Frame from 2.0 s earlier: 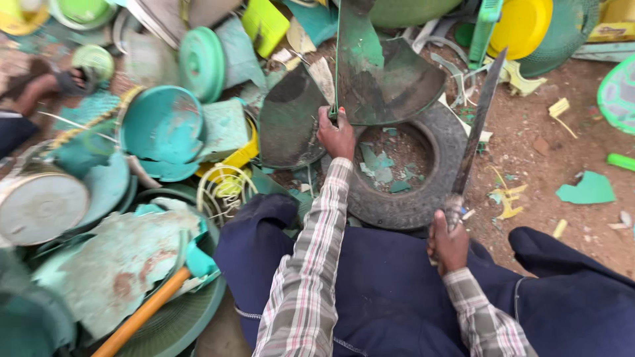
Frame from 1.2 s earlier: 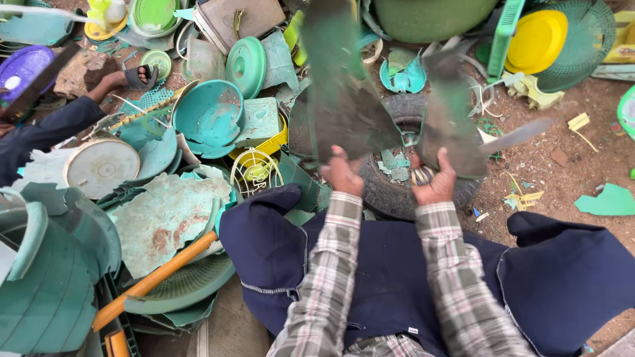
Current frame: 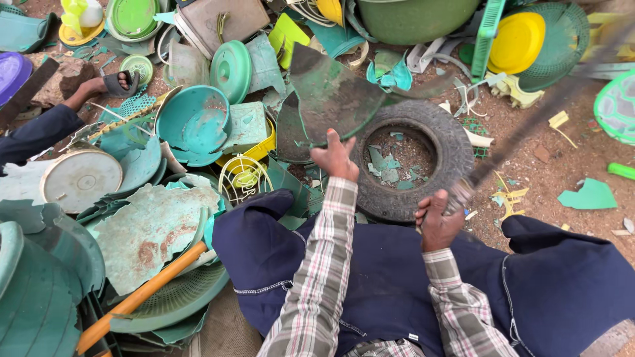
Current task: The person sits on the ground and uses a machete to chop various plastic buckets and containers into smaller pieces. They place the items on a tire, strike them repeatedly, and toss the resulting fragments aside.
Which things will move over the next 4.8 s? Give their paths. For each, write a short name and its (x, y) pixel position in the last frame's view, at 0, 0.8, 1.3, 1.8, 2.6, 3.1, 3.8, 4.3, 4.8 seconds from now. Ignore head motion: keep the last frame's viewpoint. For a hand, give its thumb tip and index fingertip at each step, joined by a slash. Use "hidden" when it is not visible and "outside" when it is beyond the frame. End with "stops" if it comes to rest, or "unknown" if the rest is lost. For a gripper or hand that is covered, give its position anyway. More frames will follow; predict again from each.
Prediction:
machete: (526, 129) (402, 137) (572, 114) (558, 121) hidden hidden (519, 174) (467, 106) (365, 143)
large dirty green plastic shard: (332, 94) (309, 89) (428, 118) (439, 128) (381, 98) hidden hidden hidden hidden
smaller dirty green plastic shard: (422, 89) (474, 112) (474, 112) (474, 112) (430, 75) hidden hidden hidden hidden
curved blackish-green plastic piece: (291, 129) (291, 129) (291, 129) (291, 129) (291, 129) (291, 129) (302, 116) (333, 120) (358, 150)
left hand: (331, 130)/(327, 139) (306, 123)/(298, 124) (397, 139)/(390, 133) (389, 144)/(374, 144) (358, 130)/(348, 139) (13, 177)/(2, 177) (298, 142)/(276, 159) (305, 145)/(297, 147) (336, 191)/(323, 182)
right hand: (440, 191)/(431, 199) (424, 222)/(421, 235) (549, 174)/(538, 187) (541, 175)/(530, 189) (519, 171)/(518, 183) unknown

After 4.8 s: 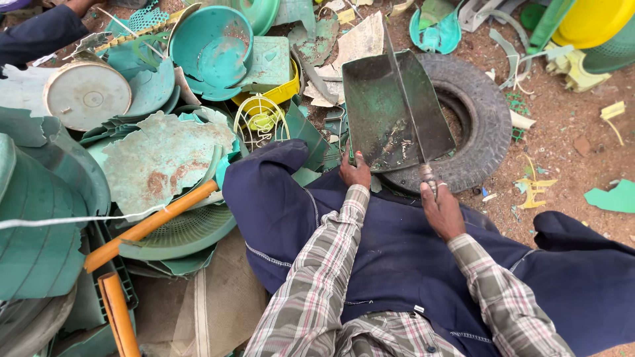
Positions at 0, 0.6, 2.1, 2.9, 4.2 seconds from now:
machete: (407, 104) (385, 100) (570, 89) (598, 99) (599, 204)
curved blackish-green plastic piece: (395, 111) (392, 100) (371, 64) (367, 55) (369, 41)
left hand: (359, 153)/(347, 140) (365, 149)/(357, 143) (348, 104)/(334, 90) (345, 94)/(329, 77) (325, 53)/(308, 54)
right hand: (423, 182)/(429, 187) (394, 166)/(407, 164) (493, 150)/(482, 132) (519, 156)/(493, 141) (518, 199)/(507, 167)

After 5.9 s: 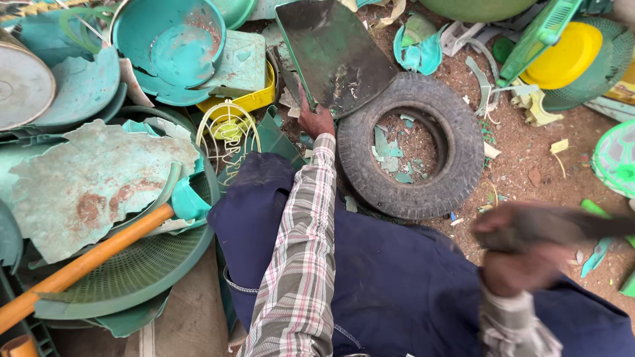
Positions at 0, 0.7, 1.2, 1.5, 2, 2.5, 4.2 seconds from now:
machete: (590, 226) (544, 165) (408, 163) (454, 175) (555, 148) (549, 205) hidden
curved blackish-green plastic piece: (334, 58) (346, 78) (343, 82) (342, 81) (377, 76) (362, 87) hidden
left hand: (320, 108)/(299, 84) (323, 117)/(307, 99) (325, 123)/(310, 113) (317, 118)/(295, 117) (378, 95)/(357, 101) (340, 106)/(316, 98) outside
right hand: (516, 250)/(505, 225) (508, 212)/(478, 203) (423, 231)/(424, 252) (431, 232)/(419, 243) (526, 230)/(513, 236) (539, 240)/(520, 244) (458, 170)/(445, 175)

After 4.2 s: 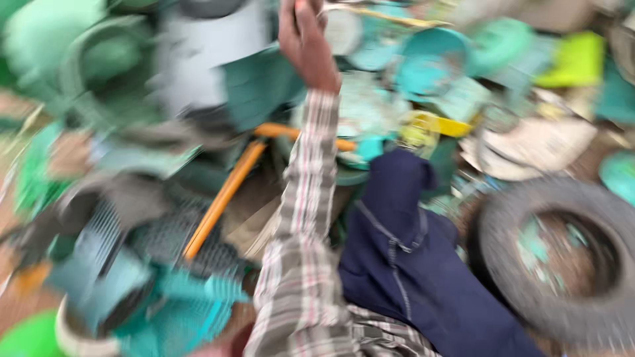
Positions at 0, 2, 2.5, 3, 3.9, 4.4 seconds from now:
pale yellow crate fragment: hidden hidden (501, 110) (495, 79) stops
olive green basin of plastic scraps: outside outside outside outside (612, 175) (625, 202)
left hand: (298, 6)/(305, 5) (610, 98)/(607, 94) (497, 76)/(489, 52) unknown

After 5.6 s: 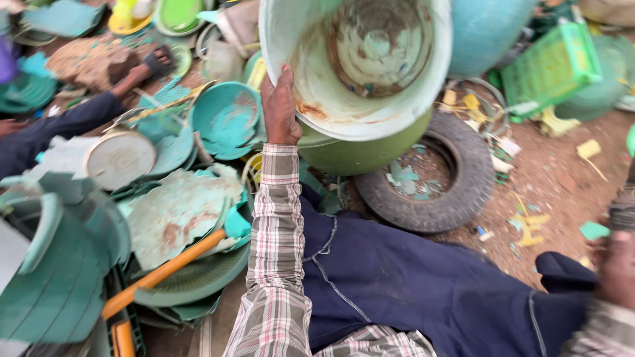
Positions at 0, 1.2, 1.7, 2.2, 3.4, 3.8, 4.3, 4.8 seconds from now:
machete: (625, 203) outside (492, 218) (514, 314) (530, 205) (550, 211) (532, 303) (478, 234)
pale mint bucket: (357, 55) (489, 121) (477, 119) (478, 137) (514, 148) (513, 149) (500, 122) (503, 131)
left hand: (287, 69)/(289, 60) (455, 113)/(442, 109) (447, 109)/(437, 103) (444, 109)/(440, 96) (486, 115)/(464, 92) (481, 111)/(463, 111) (471, 121)/(452, 127) (476, 124)/(470, 107)
right hand: (589, 233)/(593, 228) outside (481, 278)/(491, 290) outside (528, 318)/(536, 335) (528, 321)/(530, 338) (515, 294)/(520, 295) (467, 295)/(472, 308)

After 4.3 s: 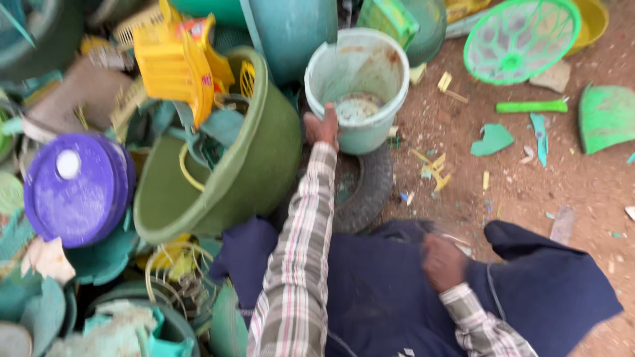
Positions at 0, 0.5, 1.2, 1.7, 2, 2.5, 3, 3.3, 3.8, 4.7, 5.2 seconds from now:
machete: (454, 243) (392, 196) (519, 153) (285, 106) (162, 184) (145, 250) (181, 242) (140, 243) (253, 239) (272, 223) (192, 257)
pale mint bucket: (357, 89) (363, 98) (367, 75) (132, 209) outside outside outside (19, 288) (68, 296) (37, 319) (29, 312)
left hand: (330, 104)/(320, 115) (336, 105)/(322, 91) (299, 29)/(276, 7) unknown
right hand: (439, 244)/(444, 240) (410, 256)/(420, 263) (575, 252)/(569, 243) (347, 252)/(339, 237) (281, 248)/(285, 254) (221, 262)/(235, 262) (281, 275)/(291, 273) (246, 276)/(262, 274) (263, 261)/(261, 256) (235, 261)/(232, 264) (278, 269)/(295, 266)

